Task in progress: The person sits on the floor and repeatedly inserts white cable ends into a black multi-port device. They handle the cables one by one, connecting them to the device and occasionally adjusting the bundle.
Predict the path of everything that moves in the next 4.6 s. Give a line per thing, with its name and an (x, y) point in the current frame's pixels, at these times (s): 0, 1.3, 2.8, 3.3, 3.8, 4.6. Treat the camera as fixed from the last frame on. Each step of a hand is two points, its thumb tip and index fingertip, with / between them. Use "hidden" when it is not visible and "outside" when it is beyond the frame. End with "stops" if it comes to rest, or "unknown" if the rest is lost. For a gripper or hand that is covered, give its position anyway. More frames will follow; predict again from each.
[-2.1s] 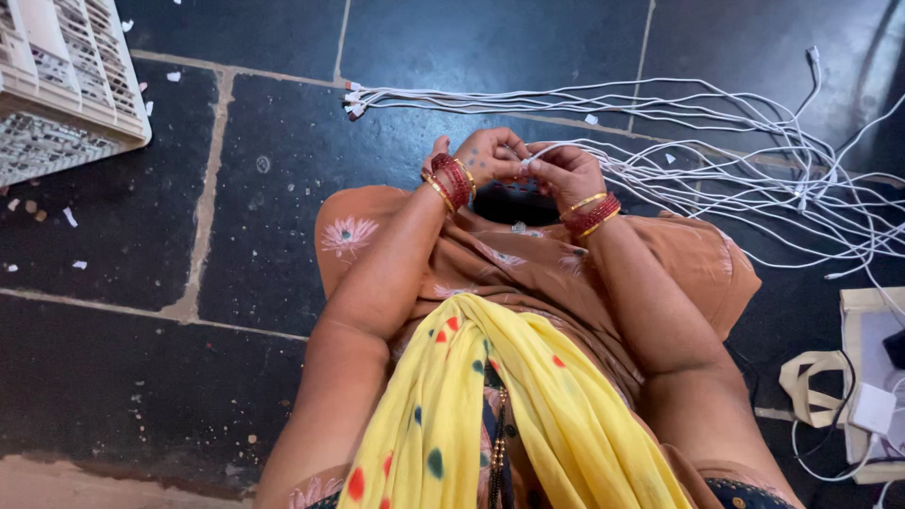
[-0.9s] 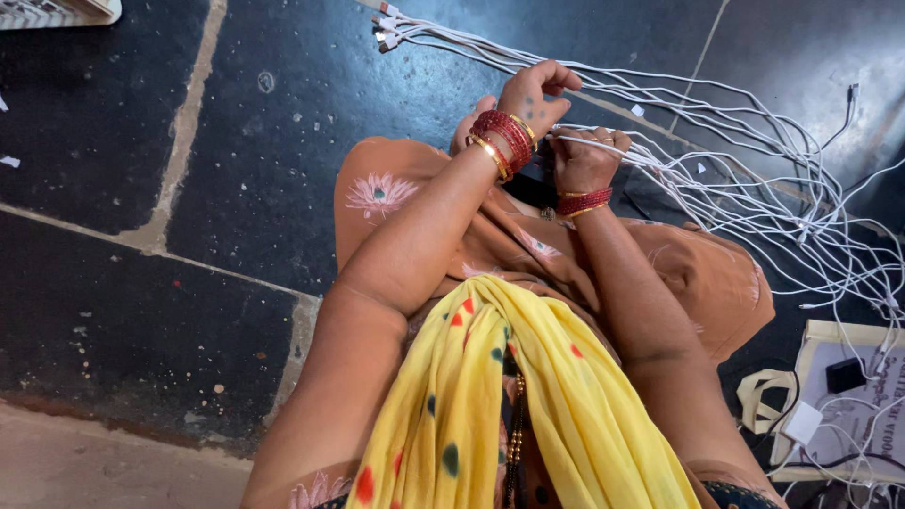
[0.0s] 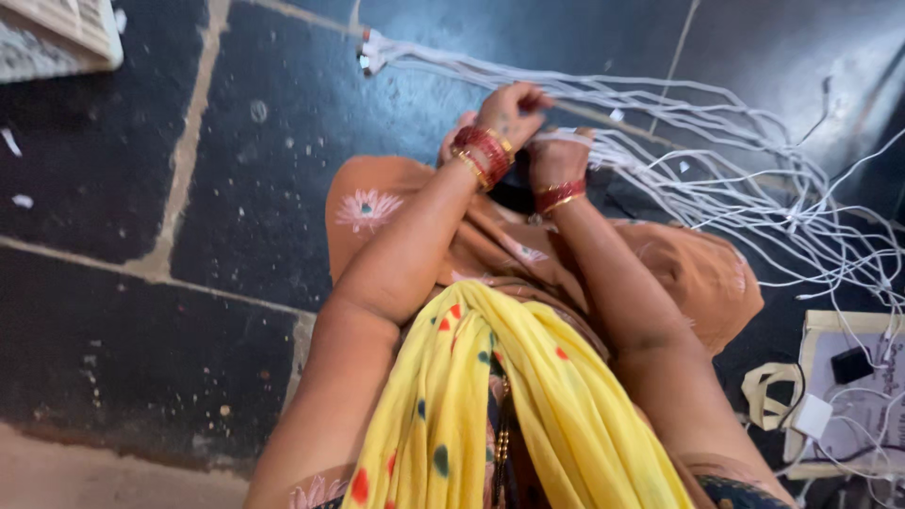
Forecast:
white cable: hidden (644, 89) (751, 169) (750, 247) (735, 218) (733, 178)
left hand: (537, 117)/(547, 102) (369, 38)/(371, 33) (506, 242)/(515, 243) (480, 250)/(485, 255) (570, 194)/(594, 170) (556, 162)/(558, 155)
right hand: (537, 143)/(537, 154) (867, 122)/(846, 119) unknown

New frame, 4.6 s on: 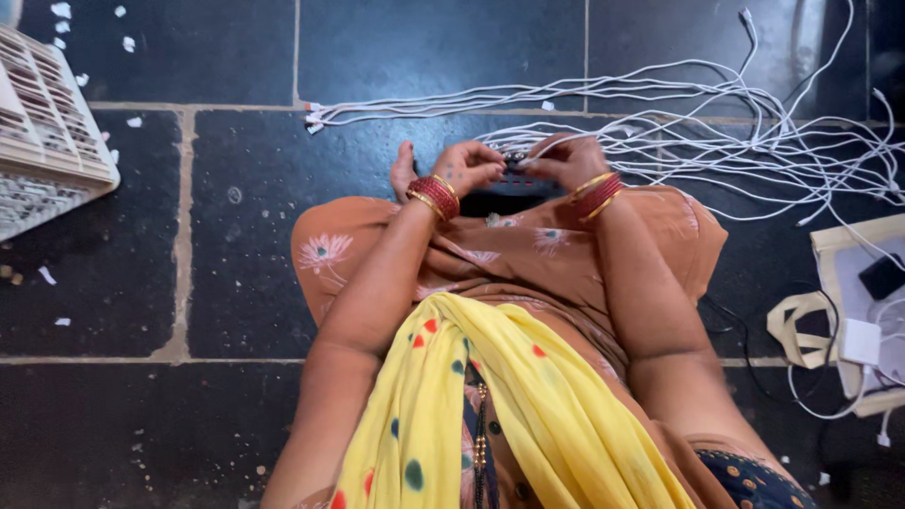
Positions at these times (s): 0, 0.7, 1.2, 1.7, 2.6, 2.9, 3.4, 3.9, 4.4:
white cable: hidden hidden hidden hidden hidden hidden (574, 72) (596, 80) (680, 95)
left hand: (497, 168)/(499, 161) (485, 152)/(486, 144) (487, 153)/(490, 145) (491, 154)/(493, 146) (466, 147)/(465, 139) (397, 99)/(396, 92) (302, 100)/(305, 101) (335, 111)/(334, 108) (491, 205)/(500, 204)
right hand: (529, 170)/(533, 162) (536, 156)/(535, 153) (532, 163)/(534, 157) (533, 161)/(533, 160) (571, 147)/(574, 144) (575, 137)/(582, 135) (567, 134)/(571, 130) (554, 143)/(556, 139) (503, 175)/(487, 151)

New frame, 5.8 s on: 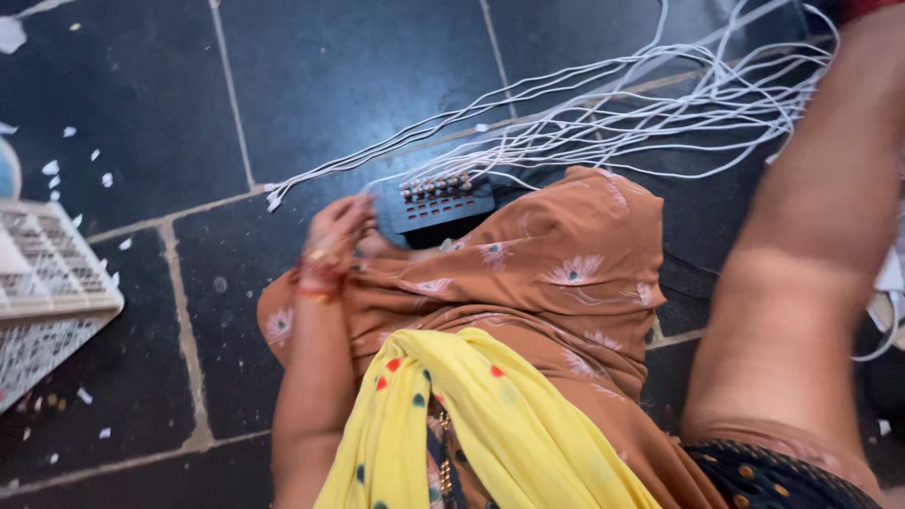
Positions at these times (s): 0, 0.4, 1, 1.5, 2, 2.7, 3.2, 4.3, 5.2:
white cable: (583, 96) (591, 147) (569, 130) (582, 126) (580, 126) (585, 129) (602, 110) hidden hidden
left hand: (358, 203)/(367, 200) (431, 200)/(444, 188) (444, 194)/(450, 172) (434, 183)/(437, 173) (433, 181)/(435, 172) (434, 183)/(435, 174) (454, 200)/(454, 174) (470, 215)/(473, 161) (472, 216)/(474, 169)

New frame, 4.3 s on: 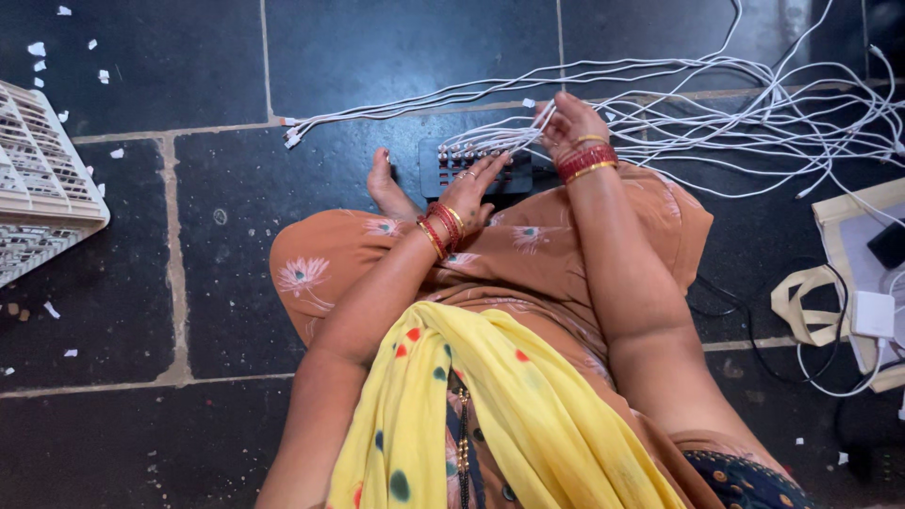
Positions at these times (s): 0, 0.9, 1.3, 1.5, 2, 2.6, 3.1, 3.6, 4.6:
white cable: hidden hidden hidden hidden hidden hidden hidden (537, 58) (592, 63)
left hand: (489, 208)/(505, 152) (490, 210)/(503, 160) (488, 212)/(500, 162) (489, 212)/(501, 161) (491, 214)/(502, 165) (489, 215)/(502, 168) (464, 197)/(472, 170) (277, 108)/(278, 109) (409, 118)/(413, 101)
right hand: (565, 95)/(564, 97) (639, 73)/(637, 76) (584, 149)/(598, 131) (646, 113)/(665, 113) (672, 109)/(695, 96) (579, 133)/(601, 126) (605, 87)/(615, 84) (608, 69)/(613, 66) (527, 106)/(512, 112)

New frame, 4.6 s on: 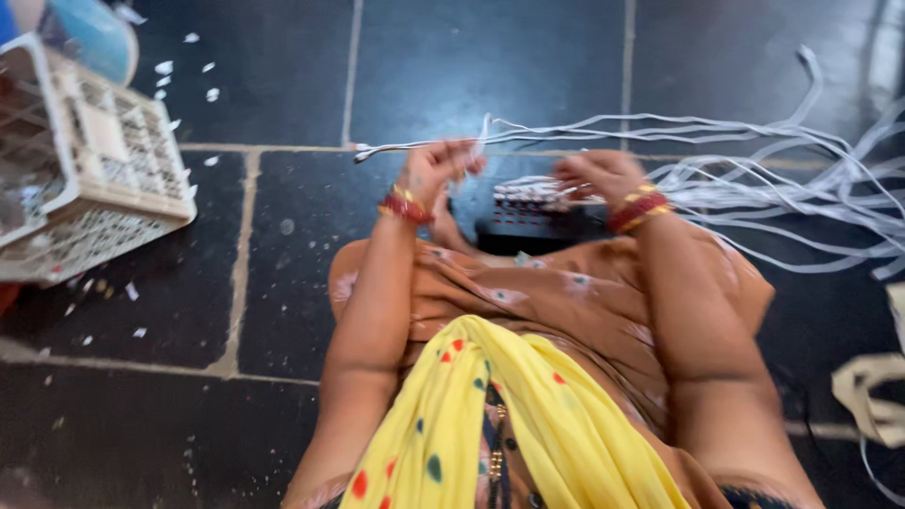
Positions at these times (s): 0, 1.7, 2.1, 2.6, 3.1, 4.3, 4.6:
white cable: (636, 129) (724, 177) (706, 177) (679, 160) (679, 173) (671, 177) (688, 177)
left hand: (468, 159)/(474, 147) (527, 208)/(541, 180) (528, 204)/(531, 197) (530, 200)/(531, 189) (534, 190)/(534, 181) (541, 190)/(543, 182) (533, 189)/(533, 182)
right hand: (574, 161)/(561, 166) outside (547, 194)/(542, 199) (568, 193)/(569, 185) (552, 201)/(557, 200) (555, 197)/(563, 201) (554, 202)/(559, 209)

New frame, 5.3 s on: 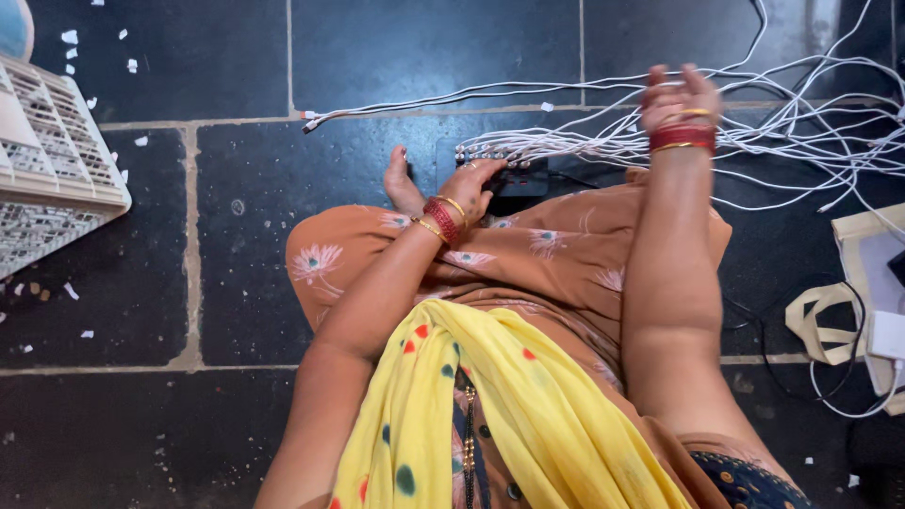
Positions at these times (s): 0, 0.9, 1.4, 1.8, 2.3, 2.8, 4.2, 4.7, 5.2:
white cable: hidden (569, 81) (572, 81) (576, 72) (619, 87) (617, 90) (618, 69) (737, 143) (669, 132)
left hand: (487, 193)/(504, 162) (451, 149)/(455, 138) (327, 105)/(333, 104) (325, 93)/(330, 94) (444, 123)/(446, 117) (462, 158)/(468, 150) (414, 151)/(452, 197) (455, 187)/(474, 198) (487, 177)/(497, 167)
right hand: (686, 60)/(675, 70) (775, 54)/(797, 53) (616, 89)/(630, 66) (608, 96)/(611, 84) (511, 149)/(508, 143) (509, 154)/(507, 146) unknown

